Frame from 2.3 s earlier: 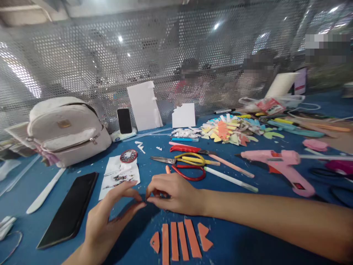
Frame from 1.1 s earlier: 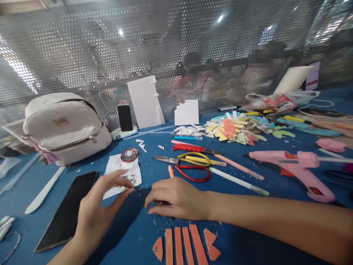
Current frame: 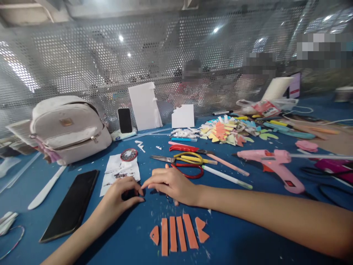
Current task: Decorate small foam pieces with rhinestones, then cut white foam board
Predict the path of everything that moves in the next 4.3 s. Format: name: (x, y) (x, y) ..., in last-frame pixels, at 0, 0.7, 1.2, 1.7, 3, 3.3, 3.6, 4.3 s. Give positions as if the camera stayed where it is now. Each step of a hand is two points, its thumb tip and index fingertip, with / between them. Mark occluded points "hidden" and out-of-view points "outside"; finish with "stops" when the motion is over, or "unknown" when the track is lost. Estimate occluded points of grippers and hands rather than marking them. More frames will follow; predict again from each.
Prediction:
left hand: (144, 195)/(142, 198) (140, 189)/(142, 193) (143, 193)/(144, 190) (143, 193)/(144, 190) (146, 191)/(147, 195) (146, 191)/(147, 200) (143, 190)/(142, 201) (152, 201)/(160, 198)
right hand: (149, 185)/(142, 189) (147, 193)/(150, 191) (149, 195)/(152, 195) (149, 196)/(152, 197) (147, 190)/(151, 189) (146, 194)/(151, 193) (146, 192)/(149, 193) (155, 163)/(156, 167)

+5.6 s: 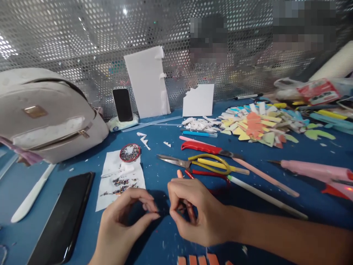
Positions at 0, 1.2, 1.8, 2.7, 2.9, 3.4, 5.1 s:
right hand: (176, 210)/(183, 211) (180, 215)/(184, 214) (179, 215)/(184, 215) (179, 214)/(184, 214) (180, 215)/(185, 213) (181, 216)/(184, 215) (180, 218)/(183, 215)

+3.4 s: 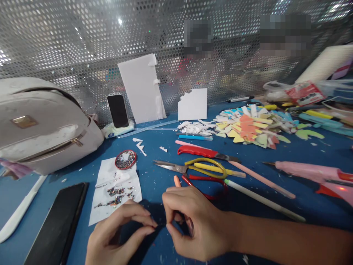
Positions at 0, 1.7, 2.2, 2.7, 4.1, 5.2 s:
right hand: (178, 226)/(181, 225) (177, 228)/(179, 225) (177, 229)/(180, 228) (175, 229)/(179, 228) (157, 223)/(160, 220) (161, 217)/(164, 220)

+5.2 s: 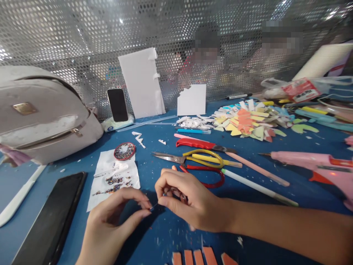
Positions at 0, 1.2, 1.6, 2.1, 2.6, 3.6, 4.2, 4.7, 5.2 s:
thin metal needle: (154, 206) (153, 210) (153, 208) (158, 192) (157, 182) hidden (160, 219) (161, 221) (162, 222)
left hand: (146, 207)/(148, 206) (144, 204)/(149, 214) (142, 203)/(155, 213) (145, 188)/(149, 186) (148, 182)/(148, 178) (174, 198)/(179, 204) (152, 206)/(148, 200) (151, 214)/(149, 210) (151, 216)/(148, 208)
right hand: (160, 199)/(162, 202) (155, 209)/(156, 208) (152, 208)/(154, 204) (161, 189)/(162, 187) (164, 180)/(159, 182) (164, 172)/(167, 175) (174, 219)/(179, 221) (174, 220)/(179, 225) (174, 220)/(181, 225)

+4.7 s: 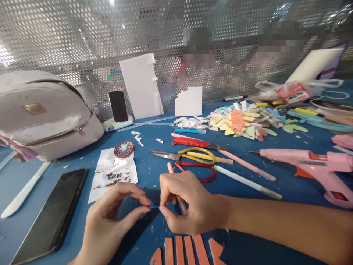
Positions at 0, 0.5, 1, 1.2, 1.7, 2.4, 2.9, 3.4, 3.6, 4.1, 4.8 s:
thin metal needle: (155, 208) (156, 208) (156, 208) (156, 200) hidden hidden (152, 209) stops
left hand: (146, 203)/(144, 198) (146, 204)/(144, 197) (145, 203)/(144, 197) (145, 196)/(145, 190) (156, 180)/(157, 167) (149, 193)/(145, 172) (144, 204)/(136, 182) (146, 207)/(139, 185) (146, 207)/(139, 186) stops
right hand: (166, 206)/(170, 209) (166, 207)/(172, 209) (167, 207)/(172, 209) (166, 198)/(171, 199) (165, 170)/(172, 174) (164, 193)/(170, 194) (165, 204)/(169, 210) (163, 205)/(167, 208) (163, 206)/(167, 209) (162, 206)/(166, 210) (161, 208)/(163, 212)

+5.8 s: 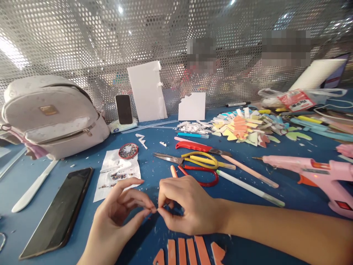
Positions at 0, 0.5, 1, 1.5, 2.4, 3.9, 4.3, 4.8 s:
left hand: (149, 202)/(141, 182) (150, 202)/(140, 182) (150, 203)/(141, 182) (152, 205)/(144, 184) (151, 213)/(143, 188) (148, 210)/(143, 192) (131, 179)/(134, 170) (118, 171)/(124, 163)
right hand: (164, 208)/(166, 210) (161, 203)/(158, 206) (158, 204)/(157, 205) (161, 207)/(161, 207) (164, 214)/(164, 216) (161, 216)/(163, 217) (158, 186)/(162, 188) (159, 183)/(161, 186)

